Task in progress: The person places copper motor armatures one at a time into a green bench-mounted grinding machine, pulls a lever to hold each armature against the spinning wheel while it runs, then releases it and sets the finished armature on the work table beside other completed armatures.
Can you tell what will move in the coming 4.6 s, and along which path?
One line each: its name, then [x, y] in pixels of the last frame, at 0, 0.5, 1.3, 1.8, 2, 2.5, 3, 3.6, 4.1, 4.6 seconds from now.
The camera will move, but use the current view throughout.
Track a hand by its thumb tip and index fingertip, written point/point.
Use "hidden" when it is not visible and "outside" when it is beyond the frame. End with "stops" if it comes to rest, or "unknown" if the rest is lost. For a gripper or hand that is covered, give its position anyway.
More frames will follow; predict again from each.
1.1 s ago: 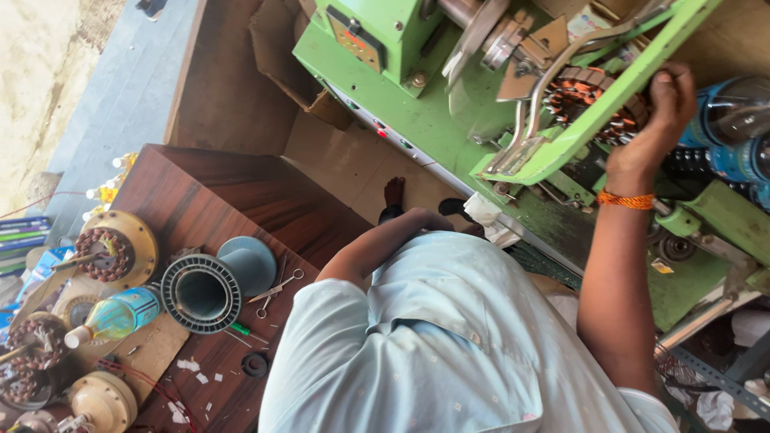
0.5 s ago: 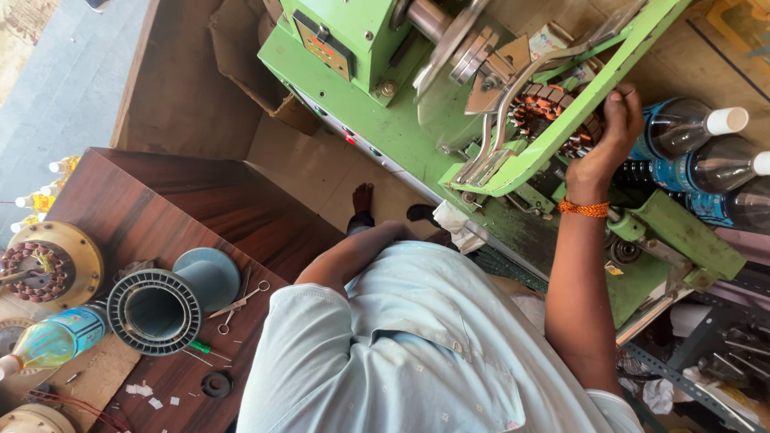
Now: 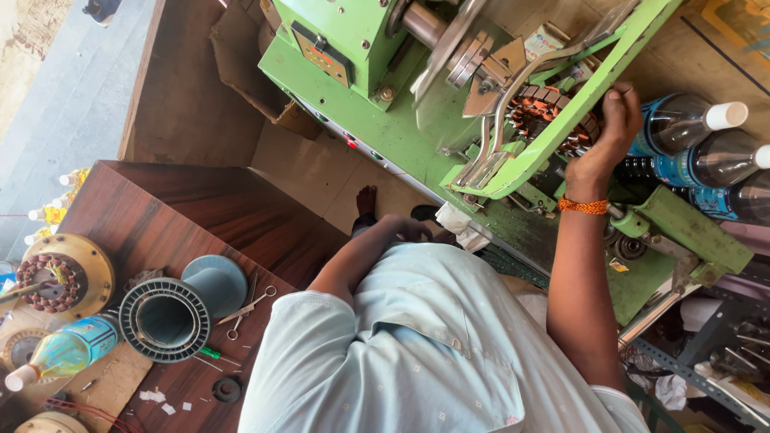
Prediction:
copper-wound motor armature: [552, 120] [543, 121] [528, 120] [526, 118] [526, 118] [526, 118] [529, 118] [556, 125] stops
left hand: [416, 242]/[433, 241] [370, 212]/[383, 209] [375, 205]/[389, 200] [382, 207]/[391, 205] [383, 208]/[390, 205] [382, 210]/[388, 208] [382, 209]/[388, 206] [316, 151]/[338, 157] [355, 148]/[368, 156] [448, 182]/[459, 145]
right hand: [614, 94]/[602, 94] [609, 93]/[598, 91] [601, 97]/[586, 96] [602, 96]/[585, 93] [601, 95]/[586, 92] [602, 96]/[586, 93] [601, 96]/[588, 93] [610, 138]/[610, 105] [604, 167]/[628, 148] [679, 351]/[681, 345]

